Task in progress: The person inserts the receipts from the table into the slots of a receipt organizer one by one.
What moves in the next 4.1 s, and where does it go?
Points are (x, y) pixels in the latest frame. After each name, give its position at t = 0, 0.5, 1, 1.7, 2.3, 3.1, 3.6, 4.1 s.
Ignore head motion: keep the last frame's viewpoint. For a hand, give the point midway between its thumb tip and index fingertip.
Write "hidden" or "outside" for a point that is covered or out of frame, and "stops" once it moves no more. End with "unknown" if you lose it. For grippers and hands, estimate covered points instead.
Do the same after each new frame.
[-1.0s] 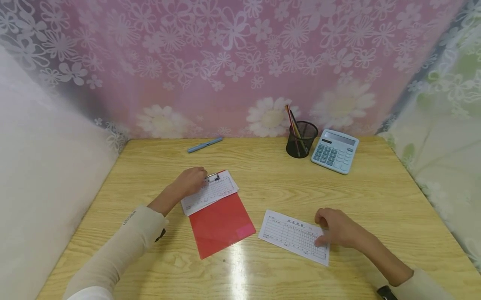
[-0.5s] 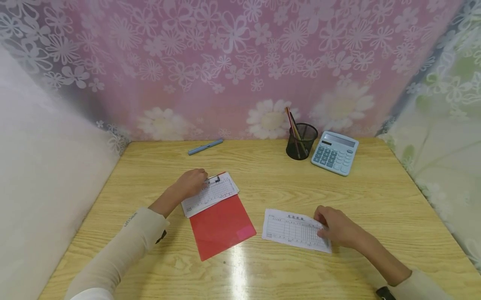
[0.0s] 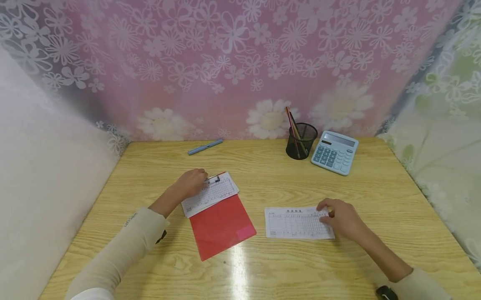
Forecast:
white printed receipt: (298, 223) (295, 205) (265, 184) (225, 198) (212, 199) (210, 197) (208, 195) (208, 194)
right hand: (323, 215) (318, 197) (288, 176) (246, 185) (236, 187) (234, 185) (232, 183) (232, 181)

